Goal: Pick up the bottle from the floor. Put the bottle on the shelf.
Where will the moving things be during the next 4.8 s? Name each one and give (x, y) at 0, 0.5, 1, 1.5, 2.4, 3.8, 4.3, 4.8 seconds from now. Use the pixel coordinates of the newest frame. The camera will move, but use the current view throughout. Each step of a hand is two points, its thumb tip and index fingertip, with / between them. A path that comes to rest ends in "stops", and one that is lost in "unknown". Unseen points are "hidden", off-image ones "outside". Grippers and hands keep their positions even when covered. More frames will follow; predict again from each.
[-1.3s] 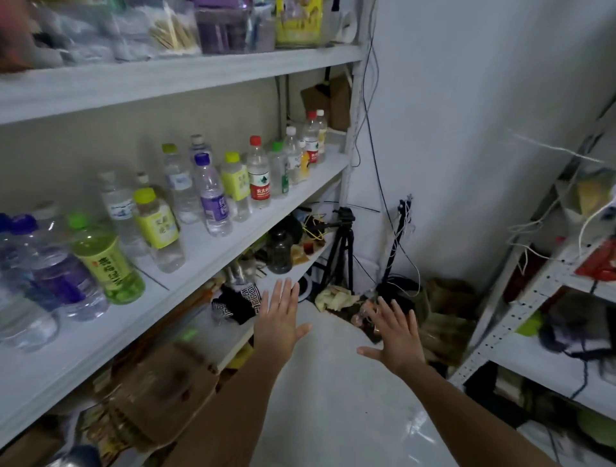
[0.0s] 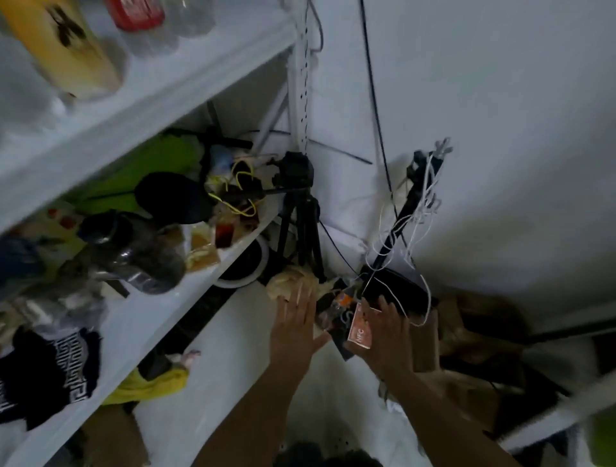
clear Fanta bottle with orange label: (338, 307) (338, 307) (338, 307) (341, 304) (337, 308) hidden hidden outside
left hand: (330, 335)/(308, 297) (324, 321)/(313, 300) (320, 315)/(307, 297) (314, 313)/(301, 295) (313, 311)/(298, 289) unknown
right hand: (342, 328)/(359, 305) (326, 318)/(342, 310) (329, 306)/(330, 308) (321, 309)/(324, 310) (326, 316)/(325, 317) unknown

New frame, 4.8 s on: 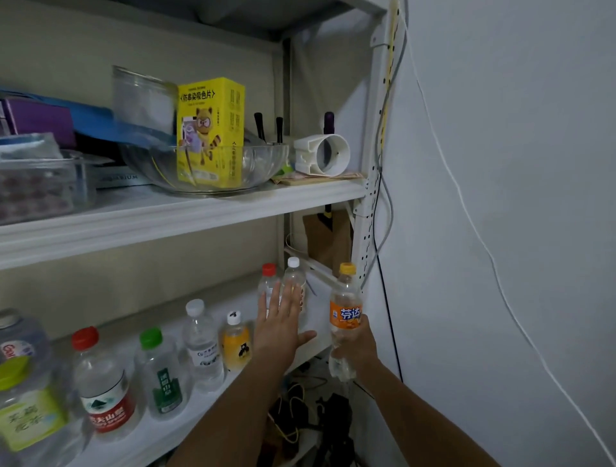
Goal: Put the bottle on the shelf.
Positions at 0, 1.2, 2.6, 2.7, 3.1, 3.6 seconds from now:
clear Fanta bottle with orange label: (346, 322) (327, 289) (315, 283) stops
left hand: (317, 325)/(295, 278) (315, 254)/(301, 228) (313, 265)/(303, 236) (312, 264)/(300, 236) (307, 265)/(294, 238) (298, 262)/(283, 235)
right hand: (323, 335)/(344, 320) (320, 309)/(330, 289) (311, 310)/(313, 291) (311, 311)/(313, 294) (312, 313)/(315, 293) (315, 315)/(317, 297)

